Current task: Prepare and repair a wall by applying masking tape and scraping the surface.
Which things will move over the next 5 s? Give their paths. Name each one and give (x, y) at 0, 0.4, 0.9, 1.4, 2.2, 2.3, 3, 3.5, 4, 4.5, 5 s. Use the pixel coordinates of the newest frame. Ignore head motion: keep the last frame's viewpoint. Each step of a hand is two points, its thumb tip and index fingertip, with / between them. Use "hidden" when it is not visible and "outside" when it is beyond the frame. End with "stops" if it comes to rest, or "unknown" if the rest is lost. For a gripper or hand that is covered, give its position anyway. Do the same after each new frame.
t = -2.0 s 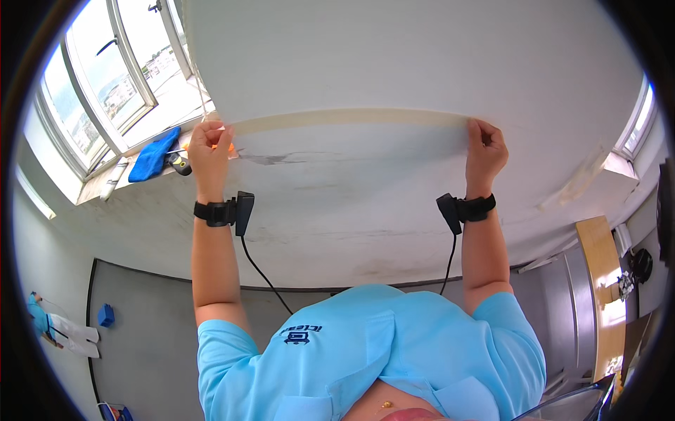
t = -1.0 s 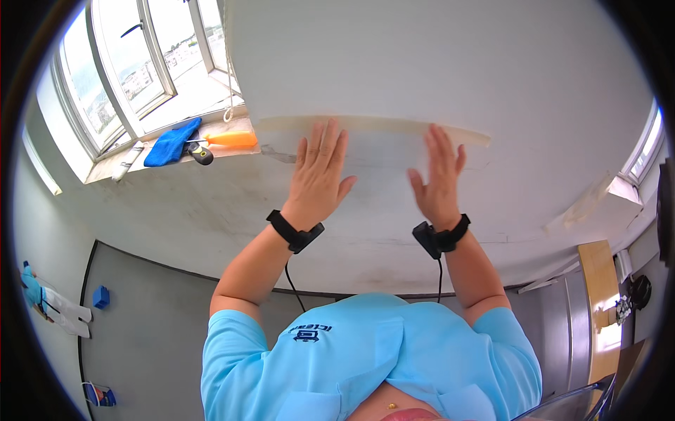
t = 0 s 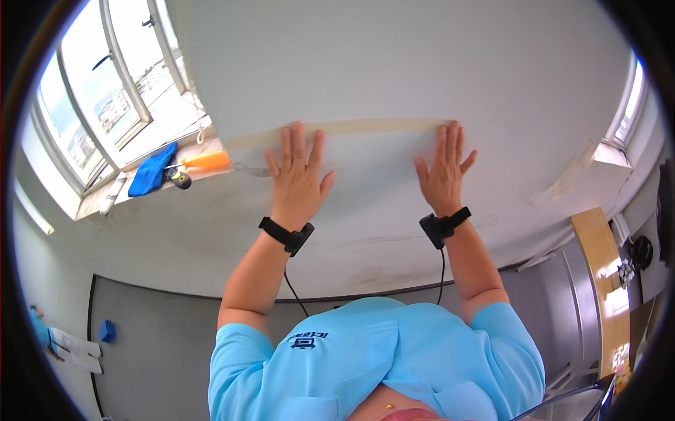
beige masking tape strip: hidden hidden hidden hidden (552, 163) (555, 164) (554, 168) (552, 170) (557, 171) (556, 176) (569, 192)
beige masking tape strip: hidden hidden hidden hidden (564, 179) (568, 180) (573, 172) (578, 178) (572, 179) (572, 169) (572, 169)
right hand: (419, 157)/(443, 127) (419, 153)/(445, 125) (520, 258)/(533, 247) (568, 261)/(571, 258) (531, 209)/(529, 206) (535, 212)/(532, 208) (556, 199)/(551, 192) (565, 203)/(563, 201) (560, 211)/(554, 207) (552, 207)/(546, 204) (566, 206)/(562, 204)

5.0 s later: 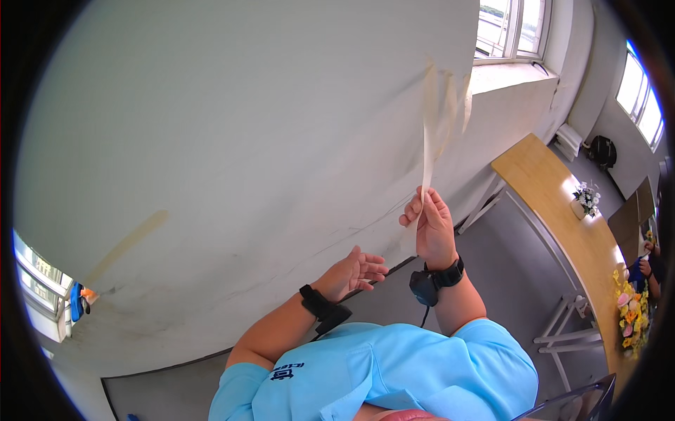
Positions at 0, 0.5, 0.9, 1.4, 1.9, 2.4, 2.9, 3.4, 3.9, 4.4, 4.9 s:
beige masking tape strip: (427, 168) (328, 300) (250, 334) (216, 343) (203, 328) (187, 320) (186, 290) (179, 276) stops
left hand: (358, 244)/(382, 264) (286, 271)/(328, 278) (207, 316)/(223, 298) (161, 317)/(163, 310) (153, 322)/(153, 321) (136, 320)/(135, 316) (138, 312)/(140, 311) (136, 303)/(137, 301) stops
right hand: (426, 192)/(418, 192) (317, 289)/(315, 293) (246, 333)/(252, 338) (248, 349)/(255, 350) (263, 333)/(271, 330) (265, 313)/(267, 309) (262, 249)/(264, 241) (254, 233)/(257, 230) stops

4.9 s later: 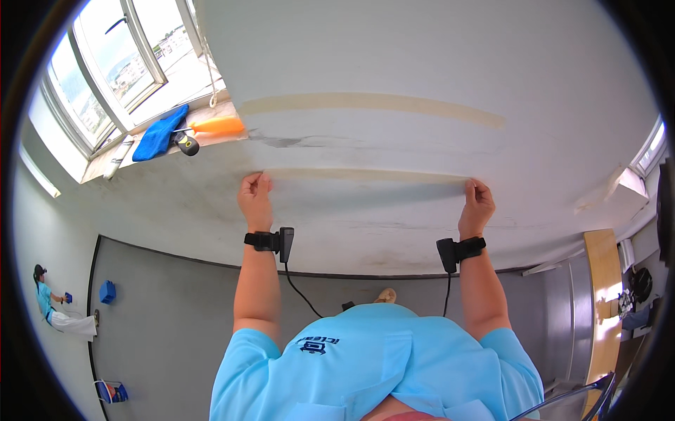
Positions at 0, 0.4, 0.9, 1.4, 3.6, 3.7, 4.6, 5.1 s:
beige masking tape strip: (367, 175) (367, 175) (367, 175) (367, 175) (372, 174) (381, 174) (405, 174) (405, 174)
left hand: (265, 175)/(264, 176) (264, 176)/(264, 177) (263, 176)/(263, 177) (262, 175)/(261, 177) (398, 219)/(400, 183) (414, 220)/(421, 185) (507, 234)/(516, 216) (514, 237)/(519, 224)
right hand: (469, 182)/(469, 181) (469, 183)/(468, 181) (466, 182)/(467, 181) (467, 181)/(467, 180) (436, 236)/(437, 230) (454, 245)/(455, 239) (586, 222)/(587, 219) (602, 199)/(607, 199)

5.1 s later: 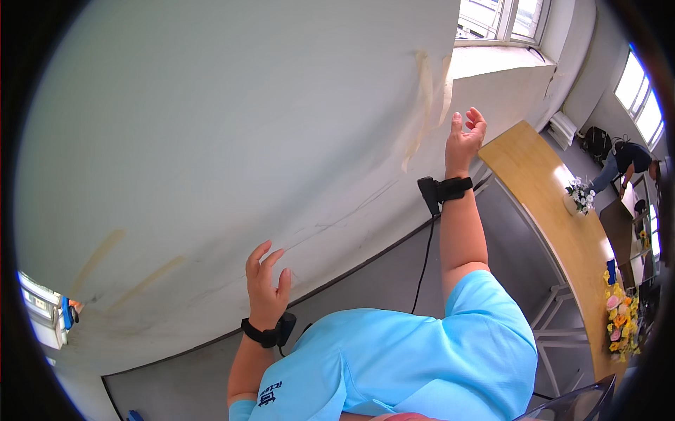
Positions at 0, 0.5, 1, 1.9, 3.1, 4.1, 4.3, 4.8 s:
beige masking tape strip: (423, 111) (423, 89) (423, 139) (396, 191) (363, 225) (290, 312) (288, 321) (309, 324)
left hand: (285, 270)/(281, 253) (283, 273)/(278, 258) (302, 252)/(292, 228) (372, 233)/(375, 234) (328, 280)/(330, 278) (287, 307)/(285, 305) (274, 307)/(273, 307) (273, 305)/(270, 303)
right hand: (451, 115)/(464, 108) (420, 88)/(433, 74) (417, 129)/(416, 127) (448, 165)/(469, 144) (406, 157)/(392, 152) (394, 175)/(389, 175) (376, 200)/(376, 200) (293, 309)/(288, 301)

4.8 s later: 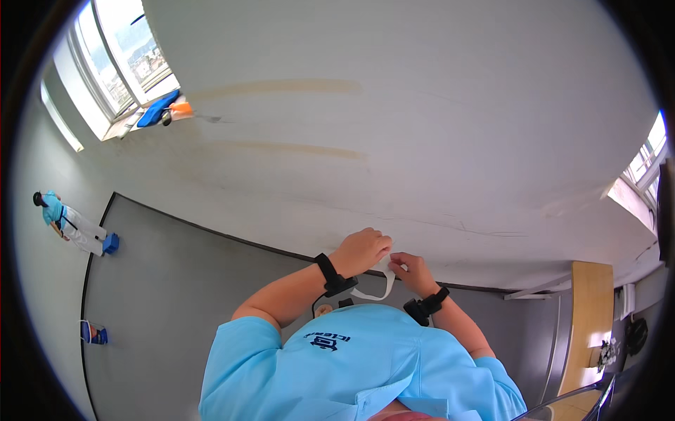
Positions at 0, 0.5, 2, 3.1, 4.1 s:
beige masking tape strip: (387, 288) (334, 222) (358, 180) (367, 125) (356, 127)
left hand: (383, 251)/(382, 248) (264, 191)/(265, 190) (337, 112)/(338, 111) (347, 54)/(349, 54) (343, 52)/(348, 54)
right hand: (389, 267)/(389, 258) (333, 253)/(335, 254) (343, 214)/(342, 213) (353, 181)/(352, 183) (348, 182)/(346, 186)

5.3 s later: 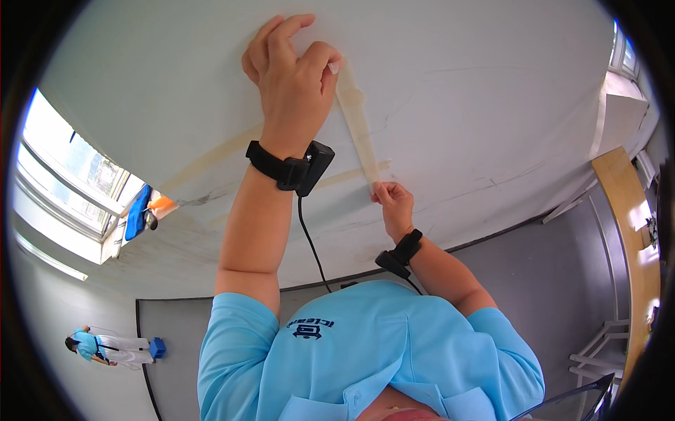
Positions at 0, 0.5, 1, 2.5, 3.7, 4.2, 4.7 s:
blue cloth: (137, 214) (137, 214) (137, 214) (137, 214) (137, 214) (137, 211) (146, 280)
left hand: (326, 61)/(333, 64) (331, 60)/(333, 53) (342, 112)/(356, 87) (340, 354)/(339, 351) (120, 248)/(118, 240) (142, 193)/(143, 194) (128, 290)/(130, 274)
right hand: (377, 183)/(376, 189) (376, 182)/(377, 191) (391, 194)/(391, 205) (515, 287)/(515, 289) (527, 243)/(530, 240) unknown

